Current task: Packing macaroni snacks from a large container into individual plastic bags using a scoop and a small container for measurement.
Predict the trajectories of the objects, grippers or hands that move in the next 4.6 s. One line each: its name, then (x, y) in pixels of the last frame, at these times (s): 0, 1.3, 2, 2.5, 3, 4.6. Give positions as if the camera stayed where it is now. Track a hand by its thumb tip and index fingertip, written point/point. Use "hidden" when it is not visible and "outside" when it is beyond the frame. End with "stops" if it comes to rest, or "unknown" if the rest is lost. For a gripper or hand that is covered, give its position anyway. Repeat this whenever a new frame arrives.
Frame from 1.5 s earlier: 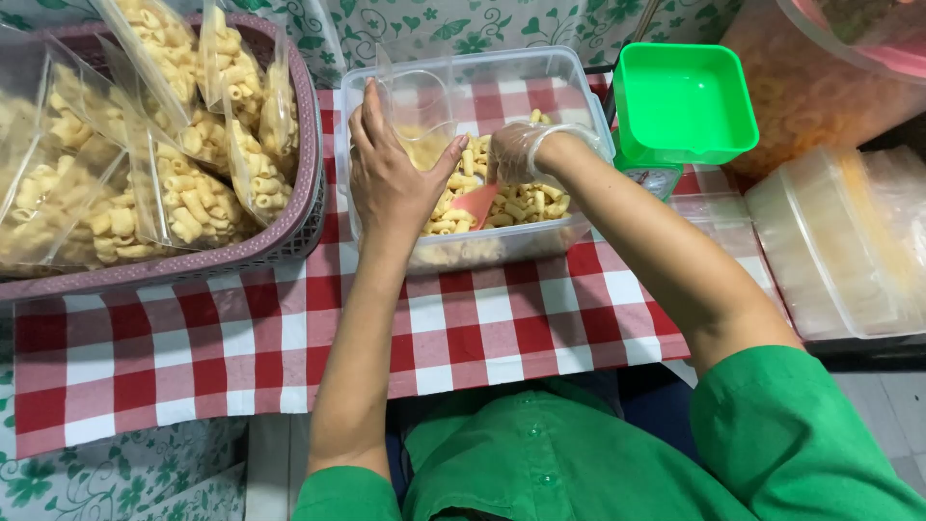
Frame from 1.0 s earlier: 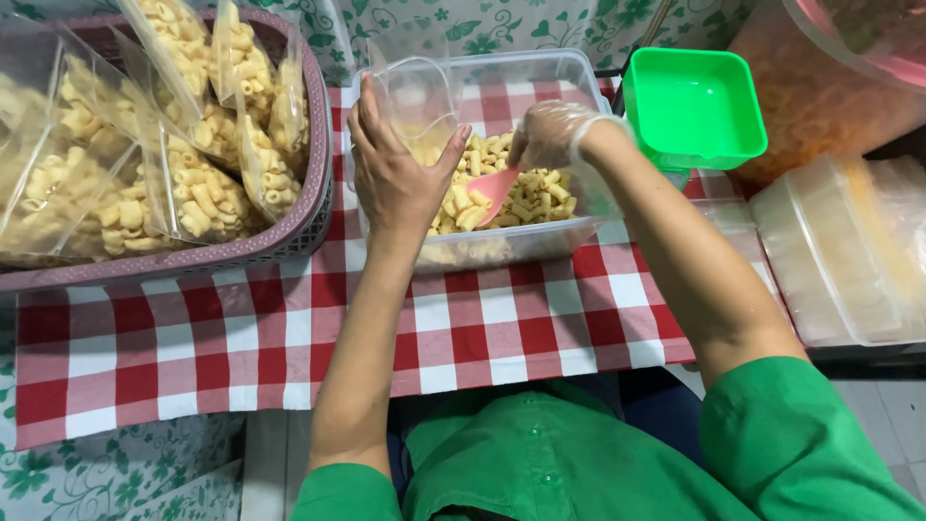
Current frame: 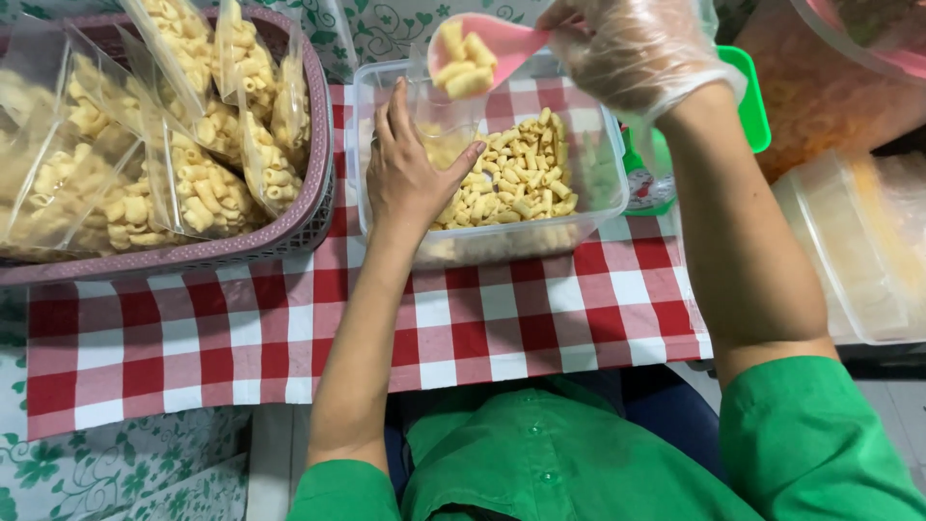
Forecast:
pink plastic scoop: (499, 45) (473, 188) (483, 143) (502, 47) hidden (482, 120)
left hand: (482, 143)/(397, 83) (474, 136)/(376, 77) (474, 136)/(376, 77) (476, 138)/(380, 78) (478, 140)/(387, 79) (472, 134)/(376, 79)
right hand: (561, 36)/(542, 38) (493, 171)/(503, 166) (505, 133)/(495, 140) (549, 46)/(533, 50) unknown

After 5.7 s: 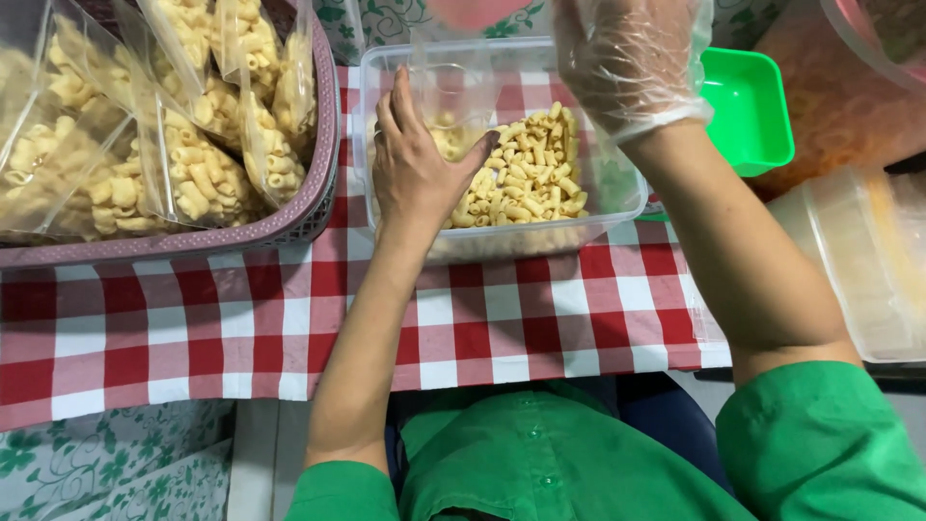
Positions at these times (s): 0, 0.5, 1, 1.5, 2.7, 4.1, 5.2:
pink plastic scoop: hidden (504, 155) (498, 183) (520, 137) outside (488, 199) (550, 75)
clear plastic bag of macaroni snacks: (447, 116) (440, 117) (441, 117) (425, 108) (441, 120) stops
left hand: (496, 137)/(397, 68) (492, 139)/(397, 70) (488, 138)/(395, 71) (473, 118)/(369, 69) (488, 133)/(393, 71) (484, 133)/(393, 75) (481, 133)/(391, 72)

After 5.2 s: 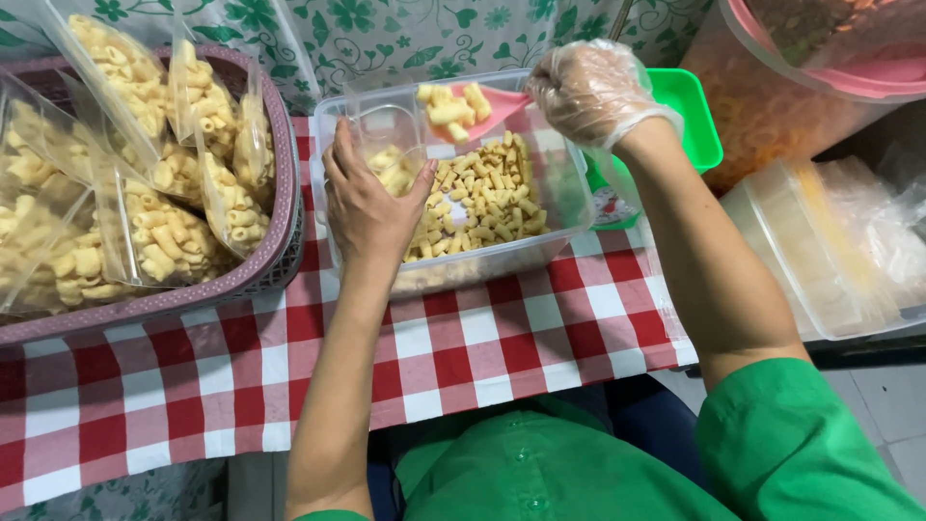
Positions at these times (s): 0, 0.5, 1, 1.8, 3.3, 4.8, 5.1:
pink plastic scoop: (489, 107) (482, 74) (432, 87) (476, 202) (480, 167) (467, 177) (468, 215)
left hand: (432, 166)/(339, 120) (447, 177)/(364, 121) (443, 178)/(357, 122) (444, 173)/(356, 122) (436, 168)/(345, 122) (440, 174)/(353, 121) (441, 173)/(356, 122)
right hand: (530, 84)/(535, 95) (536, 55)/(537, 70) (478, 61)/(489, 74) (510, 185)/(518, 191) (511, 169)/(504, 164) (494, 155)/(504, 155) (482, 203)/(490, 197)

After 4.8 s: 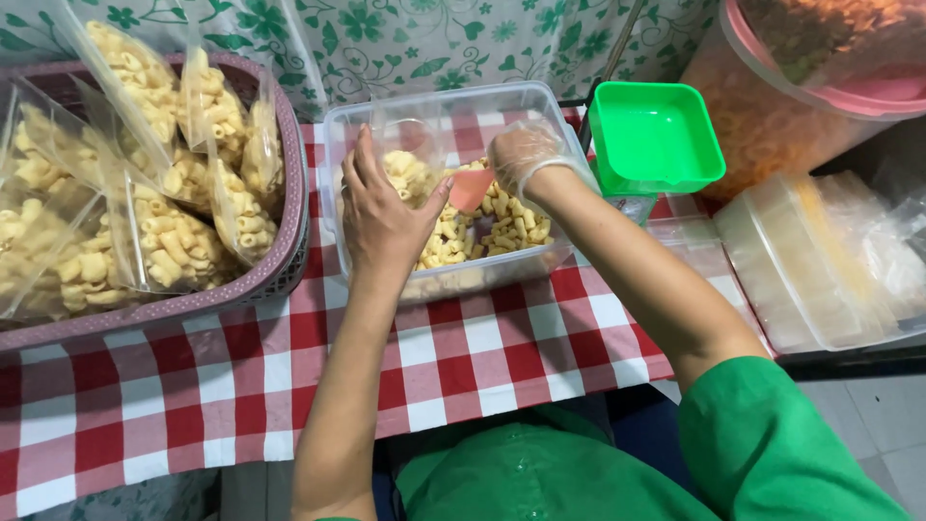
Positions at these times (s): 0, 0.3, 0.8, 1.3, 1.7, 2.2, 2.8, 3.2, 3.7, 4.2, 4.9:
pink plastic scoop: (473, 187) (472, 225) (475, 227) (485, 171) (497, 120) (477, 88) (490, 197) (490, 226) (471, 216) (456, 208) (465, 210)
clear plastic bag of macaroni snacks: (407, 164) (408, 164) (397, 159) (399, 160) (405, 165) (413, 169) (391, 156) (511, 39) (717, 64) (680, 75) (697, 59)
left hand: (449, 184)/(365, 131) (450, 183)/(367, 132) (442, 174)/(349, 127) (442, 173)/(352, 126) (450, 178)/(356, 125) (456, 187)/(368, 129) (442, 166)/(345, 122) (574, 7)/outside (792, 17)/(709, 29) (729, 88)/(655, 23) (731, 90)/outside
right hand: (500, 166)/(510, 166) (487, 212)/(494, 207) (496, 212)/(491, 211) (521, 166)/(509, 161) (545, 116)/(534, 111) (531, 79)/(518, 76) (518, 187)/(528, 197) (530, 225)/(527, 227) (516, 213)/(522, 214) (549, 225)/(551, 226) (514, 176)/(516, 175)

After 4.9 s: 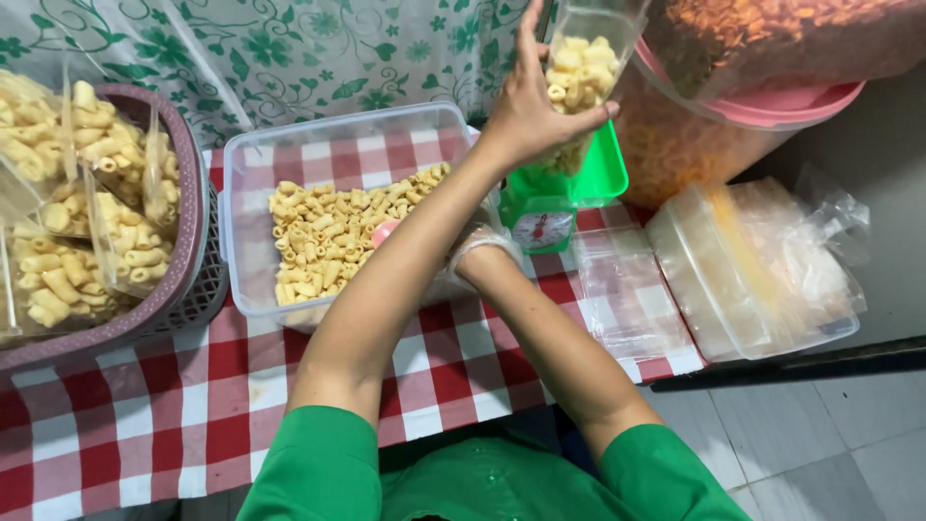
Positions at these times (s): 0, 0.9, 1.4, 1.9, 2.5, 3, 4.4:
pink plastic scoop: (388, 232) (363, 262) stops
clear plastic bag of macaroni snacks: (582, 80) (434, 288) (395, 353) (375, 358) (376, 333) (384, 335) (403, 328)
left hand: (616, 110)/(535, 0) (490, 343)/(379, 228) (428, 382)/(421, 287) (421, 369)/(420, 310) (408, 334)/(402, 304) (406, 312)/(399, 290) (415, 317)/(403, 289)
right hand: (435, 195)/(439, 194) (444, 323)/(475, 280) (431, 340)/(457, 341) (421, 351)/(389, 334) (427, 332)/(415, 326) (441, 290)/(459, 226) (479, 294)/(475, 274)

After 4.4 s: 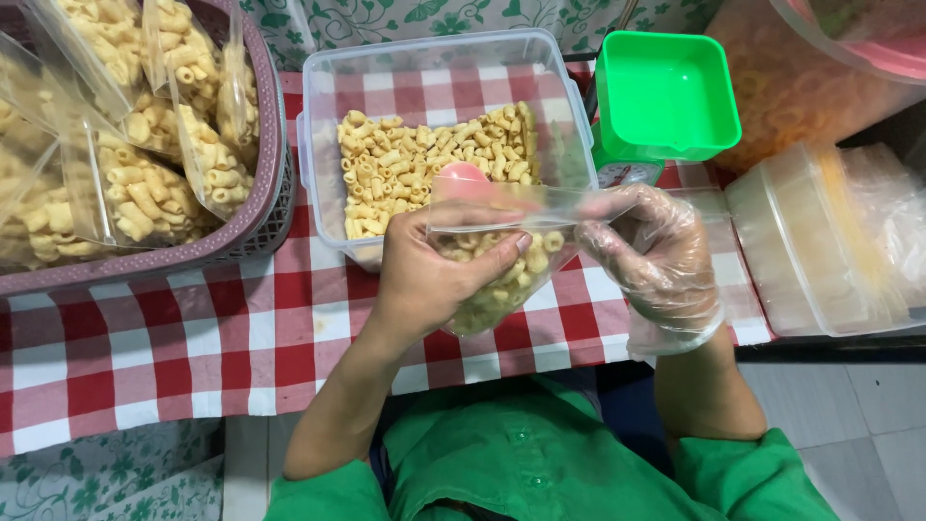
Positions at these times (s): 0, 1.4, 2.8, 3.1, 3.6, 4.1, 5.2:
clear plastic bag of macaroni snacks: (503, 260) (507, 258) (506, 246) (506, 246) (506, 247) (505, 249) (538, 248)
left hand: (526, 248)/(515, 217) (530, 250)/(531, 224) (514, 240)/(520, 219) (519, 242)/(525, 218) (515, 242)/(522, 221) (523, 241)/(528, 220) (491, 248)/(500, 235)
right hand: (583, 232)/(580, 210) (575, 236)/(572, 221) (582, 216)/(575, 211) (569, 222)/(569, 215) (582, 211)/(571, 207) (577, 214)/(577, 210) (627, 197)/(620, 179)

